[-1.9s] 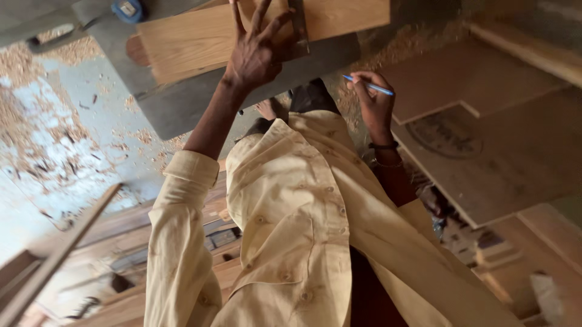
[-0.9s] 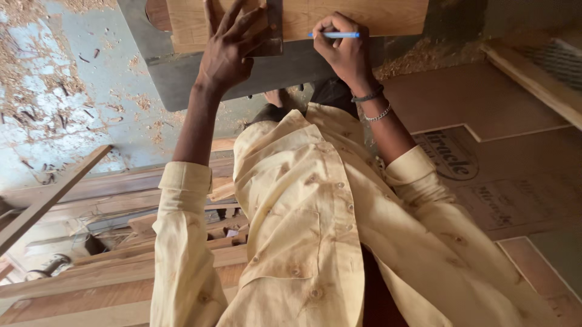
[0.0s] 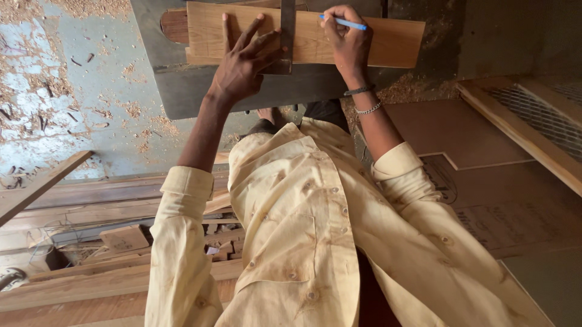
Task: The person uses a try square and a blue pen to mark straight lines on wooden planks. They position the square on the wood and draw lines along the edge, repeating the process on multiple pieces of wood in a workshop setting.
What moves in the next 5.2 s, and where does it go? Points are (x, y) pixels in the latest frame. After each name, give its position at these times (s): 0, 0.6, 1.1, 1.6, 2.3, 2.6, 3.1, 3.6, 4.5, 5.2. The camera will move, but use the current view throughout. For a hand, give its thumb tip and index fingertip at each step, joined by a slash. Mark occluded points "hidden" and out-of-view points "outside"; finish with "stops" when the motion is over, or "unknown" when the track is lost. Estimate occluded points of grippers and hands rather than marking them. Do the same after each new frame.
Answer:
blue pen: (344, 23) (342, 27) (383, 109) (385, 121) (388, 118) (385, 119) (382, 116) (381, 109) hidden (370, 32)
try square: (287, 32) (288, 31) (300, 36) (334, 52) (339, 55) (338, 56) (338, 56) (339, 54) (342, 44) (343, 32)
left hand: (259, 72)/(285, 53) (259, 72)/(285, 53) (273, 76)/(295, 55) (306, 77)/(331, 53) (313, 76)/(337, 52) (310, 77)/(336, 55) (312, 79)/(338, 53) (309, 79)/(338, 54) (309, 68)/(339, 56) (317, 68)/(341, 58)
right hand: (328, 14)/(328, 16) (325, 18)/(326, 21) (372, 99)/(368, 99) (373, 111)/(370, 111) (375, 111)/(371, 112) (370, 111)/(366, 113) (369, 109)/(366, 111) (369, 102)/(364, 101) unknown

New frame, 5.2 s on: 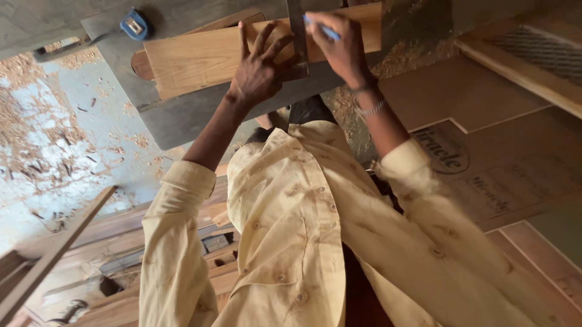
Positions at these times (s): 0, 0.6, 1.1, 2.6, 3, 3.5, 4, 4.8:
blue pen: (323, 29) (396, 106) (426, 96) (467, 87) (460, 72) (360, 25) (287, 61) (304, 49)
try square: (298, 35) (337, 55) (379, 107) (434, 63) (416, 61) (341, 62) (257, 56) (253, 61)
light wooden plank: (266, 48) (266, 48) (264, 55) (245, 53) (249, 57) (248, 74) stops
left hand: (283, 75)/(303, 60) (322, 116)/(335, 102) (318, 88)/(319, 45) (252, 55)/(248, 52) (256, 61)/(265, 75) (334, 94)/(328, 87) (277, 81)/(278, 81) (262, 79)/(263, 81)
right hand: (313, 29)/(310, 23) (387, 82)/(385, 66) (410, 82)/(402, 100) (456, 74)/(442, 81) (451, 54)/(435, 66) (335, 26)/(341, 31) (286, 95)/(271, 70) (301, 86)/(290, 60)

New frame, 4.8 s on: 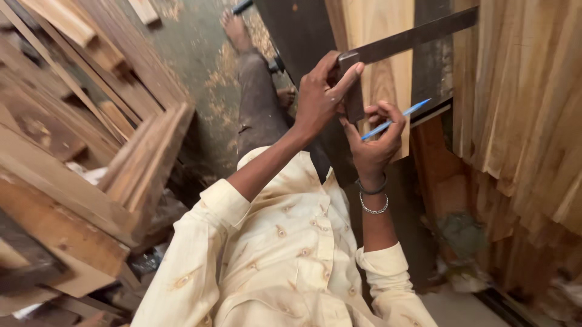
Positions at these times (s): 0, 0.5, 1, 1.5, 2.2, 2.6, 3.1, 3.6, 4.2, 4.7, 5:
blue pen: (396, 120) (394, 122) (393, 120) (406, 120) (397, 39) (400, 36) (427, 41) (389, 99) (388, 104) (421, 40) (425, 16)
try square: (377, 52) (374, 53) (373, 51) (370, 51) (360, 50) (359, 50) (364, 49) (368, 46) (367, 40) stops
left hand: (358, 69)/(348, 68) (358, 68)/(348, 69) (358, 67)/(347, 68) (358, 66)/(346, 66) (357, 62)/(342, 61) (356, 62)/(341, 61) (355, 63)/(343, 62) (355, 58)/(342, 61) (355, 55)/(341, 56) stops
right hand: (343, 119)/(381, 104) (342, 118)/(376, 110) (343, 117)/(374, 109) (378, 113)/(409, 93) (380, 31)/(375, 34) (381, 30)/(378, 32) (405, 40)/(402, 27) (339, 112)/(376, 81) (340, 108)/(373, 89) (420, 45)/(402, 32) (404, 9)/(393, 14)

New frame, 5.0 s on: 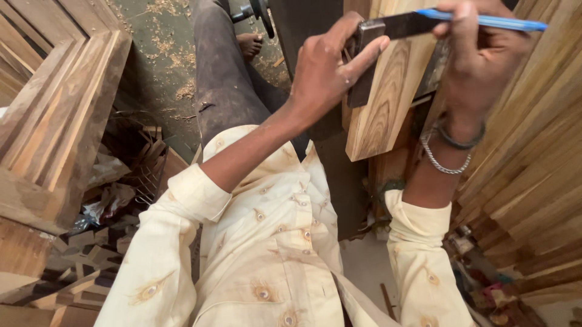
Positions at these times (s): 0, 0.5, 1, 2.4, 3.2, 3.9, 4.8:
blue pen: (482, 20) (528, 14) (413, 75) (421, 53) outside outside (533, 114)
try square: (396, 26) (402, 26) (403, 6) outside (376, 16) outside outside
left hand: (383, 41)/(361, 33) (382, 43)/(365, 37) (388, 22)/(366, 18) outside outside outside (417, 40)/outside
right hand: (462, 3)/(443, 2) (513, 4)/outside (348, 79)/(400, 51) (359, 49)/(414, 27) outside outside (535, 100)/(536, 77)

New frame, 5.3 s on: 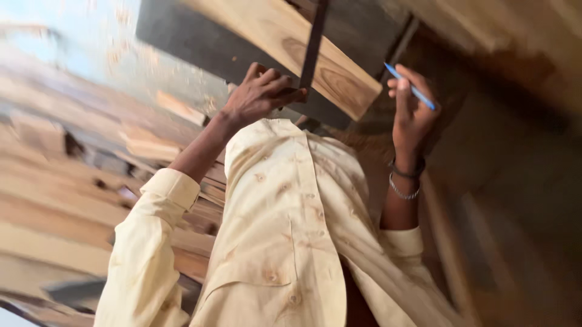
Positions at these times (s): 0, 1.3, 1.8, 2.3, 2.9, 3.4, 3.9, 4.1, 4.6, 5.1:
blue pen: (410, 86) (353, 147) (355, 144) (350, 141) (343, 87) (327, 109) (331, 128) (334, 140) (337, 146) (340, 150)
try square: (313, 53) (325, 75) (326, 74) (325, 74) (326, 72) (324, 75) (325, 75) (322, 72) (329, 79) (331, 80)
left hand: (285, 100)/(308, 94) (289, 97)/(307, 96) (291, 99)/(311, 98) (289, 99)/(311, 98) (291, 98)/(312, 95) (292, 98)/(310, 96) (288, 99)/(310, 96) (286, 99)/(309, 97) (293, 106)/(317, 102) (294, 105)/(319, 102)
right hand: (403, 80)/(399, 69) (351, 136)/(356, 128) (354, 135)/(357, 126) (348, 133)/(353, 124) (341, 86)/(349, 76) (327, 105)/(332, 100) (329, 124)/(331, 122) (333, 135)/(337, 132) (337, 141)/(340, 140) (339, 146)/(343, 143)

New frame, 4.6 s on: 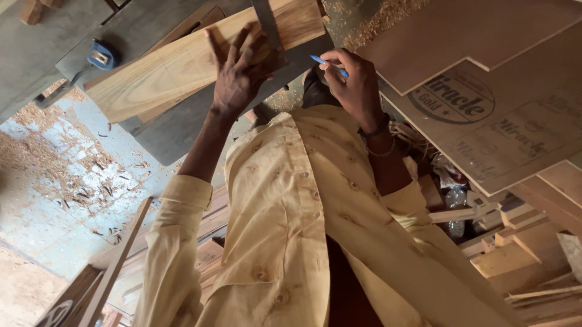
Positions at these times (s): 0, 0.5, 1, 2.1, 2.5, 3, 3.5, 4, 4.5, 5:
blue pen: (328, 65) (335, 64) (338, 62) (331, 57) (318, 42) (276, 16) (270, 33) (289, 44) (293, 70) (330, 93)
try square: (268, 25) (270, 24) (269, 23) (269, 23) (264, 14) (258, 2) (255, 3) (257, 4) (254, 3) (233, 17)
left hand: (273, 78)/(282, 54) (273, 77)/(283, 51) (271, 73)/(279, 53) (269, 72)/(278, 53) (265, 68)/(278, 55) (267, 73)/(274, 52) (267, 73)/(274, 47) (263, 72)/(278, 49) (261, 72)/(276, 50) (244, 79)/(253, 59)
right hand: (323, 63)/(325, 57) (329, 63)/(331, 55) (332, 60)/(334, 53) (327, 56)/(328, 48) (313, 41)/(311, 28) (271, 17)/outside (268, 37)/(265, 20) (287, 44)/(286, 36) (289, 63)/(290, 57) (324, 91)/(324, 80)

